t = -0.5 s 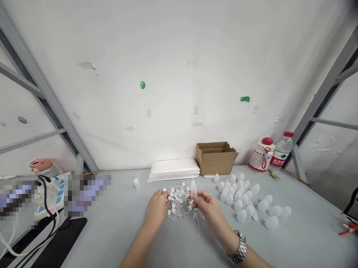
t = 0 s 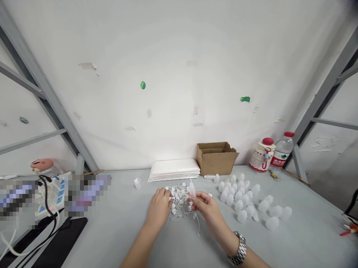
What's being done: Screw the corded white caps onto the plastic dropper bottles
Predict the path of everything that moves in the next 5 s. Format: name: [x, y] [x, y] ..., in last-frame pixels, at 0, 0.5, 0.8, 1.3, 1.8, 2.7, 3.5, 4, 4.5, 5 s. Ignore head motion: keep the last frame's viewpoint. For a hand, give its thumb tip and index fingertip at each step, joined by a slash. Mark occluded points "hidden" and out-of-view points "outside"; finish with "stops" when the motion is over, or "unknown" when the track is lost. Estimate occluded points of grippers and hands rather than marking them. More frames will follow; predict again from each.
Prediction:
translucent plastic dropper bottle: [192, 190] [191, 191] [189, 196] [182, 205] [182, 204] [185, 205] [189, 201] [187, 201] [190, 198] [187, 200]
white corded cap: hidden [170, 196] [174, 190] [178, 194] [177, 193] [181, 197] stops
left hand: [170, 199]/[172, 197] [168, 198]/[172, 194] [174, 189]/[174, 188] [178, 191]/[177, 190] [176, 190]/[176, 188] [181, 194]/[182, 192] [182, 193]/[183, 191] [182, 193]/[181, 192] [181, 192]/[180, 188] [181, 193]/[180, 189]
right hand: [191, 196]/[189, 197] [190, 197]/[188, 197] [186, 202]/[186, 201] [179, 213]/[181, 211] [181, 210]/[180, 212] [187, 203]/[185, 211] [190, 201]/[188, 202] [188, 199]/[187, 205] [188, 198]/[189, 199] [190, 194]/[190, 206]

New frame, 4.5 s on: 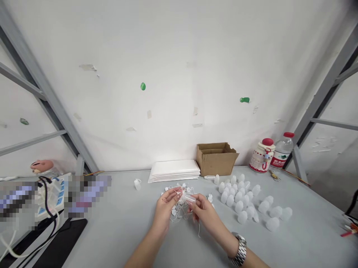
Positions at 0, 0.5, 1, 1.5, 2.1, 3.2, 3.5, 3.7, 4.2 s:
translucent plastic dropper bottle: [190, 199] [187, 201] [187, 201] [190, 197] [192, 194] [186, 206] [186, 205] [186, 203] [184, 207]
white corded cap: [183, 196] [182, 196] [183, 196] [184, 193] [183, 190] [181, 199] [181, 199] [181, 197] [178, 203]
left hand: [181, 193]/[180, 188] [181, 194]/[179, 189] [181, 192]/[181, 187] [186, 195]/[184, 200] [178, 188]/[182, 197] [181, 193]/[184, 193] [177, 189]/[180, 183] [168, 184]/[177, 183] [173, 186]/[176, 186]
right hand: [187, 199]/[189, 200] [190, 195]/[189, 207] [191, 193]/[189, 210] [191, 195]/[190, 204] [192, 197]/[191, 199] [186, 201]/[184, 212] [186, 200]/[184, 211] [186, 198]/[185, 209] [183, 205]/[185, 214]

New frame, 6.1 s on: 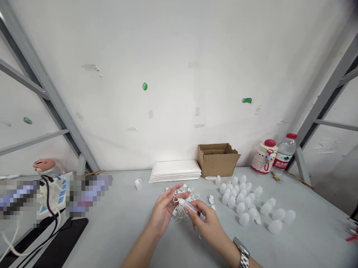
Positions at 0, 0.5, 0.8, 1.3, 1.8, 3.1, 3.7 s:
translucent plastic dropper bottle: [189, 207] [189, 207] [189, 207] [189, 206] [188, 201] [133, 189] [133, 190]
white corded cap: [182, 202] [182, 202] [182, 201] [183, 201] [180, 195] [137, 183] [135, 183]
left hand: [176, 190]/[182, 185] [178, 190]/[180, 183] [178, 191]/[182, 184] [181, 192]/[187, 194] [185, 193]/[186, 192] [136, 185]/[134, 185] [139, 182]/[127, 181]
right hand: [186, 208]/[186, 213] [186, 207]/[188, 215] [186, 207]/[186, 212] [187, 207]/[186, 212] [189, 204]/[186, 198] [242, 221]/[240, 213] [244, 215]/[244, 213]

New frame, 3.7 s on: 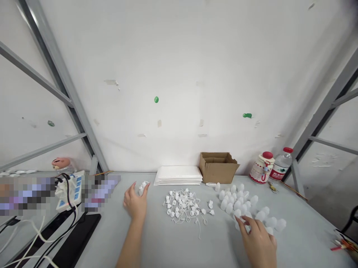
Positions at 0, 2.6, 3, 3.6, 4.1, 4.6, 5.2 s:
translucent plastic dropper bottle: hidden [205, 202] [199, 193] [199, 197] [198, 199] [199, 198] [195, 196]
left hand: [146, 184]/[135, 182] [181, 221]/[179, 214] [189, 205]/[189, 206] [187, 192]/[184, 195] [184, 188]/[183, 187] [188, 191]/[185, 193] [182, 192]/[181, 195]
right hand: [240, 220]/[241, 219] [202, 204]/[199, 201] [195, 192]/[193, 190] [194, 197]/[192, 195] [197, 200]/[193, 196] [197, 198]/[195, 194] [196, 200]/[193, 186]

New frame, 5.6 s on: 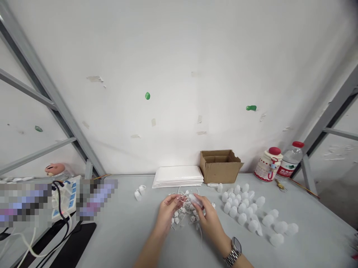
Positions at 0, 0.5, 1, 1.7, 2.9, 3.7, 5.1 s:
translucent plastic dropper bottle: [195, 200] [191, 202] [190, 201] [196, 198] [195, 204] [189, 206] [188, 209]
left hand: [180, 196]/[181, 197] [182, 195]/[183, 196] [184, 197]/[184, 197] [191, 225]/[186, 216] [180, 198]/[179, 197] [183, 199]/[185, 201] [181, 202]/[188, 199]
right hand: [195, 204]/[191, 195] [193, 207]/[189, 199] [194, 206]/[189, 198] [197, 200]/[195, 195] [194, 205]/[191, 202] [189, 209]/[186, 203] [186, 213]/[186, 208]

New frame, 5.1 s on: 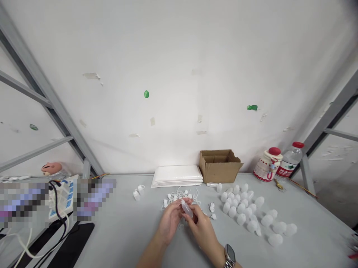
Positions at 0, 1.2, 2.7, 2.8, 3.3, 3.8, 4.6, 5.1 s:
translucent plastic dropper bottle: [187, 210] [194, 225] [194, 229] [195, 229] [193, 230] [195, 236] [193, 242] [192, 232]
white corded cap: [183, 203] [187, 212] [189, 217] [189, 217] [188, 219] [190, 217] [189, 222] [186, 218]
left hand: [180, 202]/[187, 199] [183, 213]/[194, 212] [189, 221]/[198, 216] [189, 220]/[197, 217] [187, 221]/[200, 213] [186, 221]/[198, 216] [188, 223]/[198, 221] [186, 219]/[194, 213]
right hand: [185, 213]/[185, 209] [198, 219]/[188, 228] [194, 232]/[188, 237] [193, 231]/[187, 234] [191, 238]/[187, 231] [199, 227]/[191, 242] [196, 233]/[186, 247] [192, 235]/[187, 240]

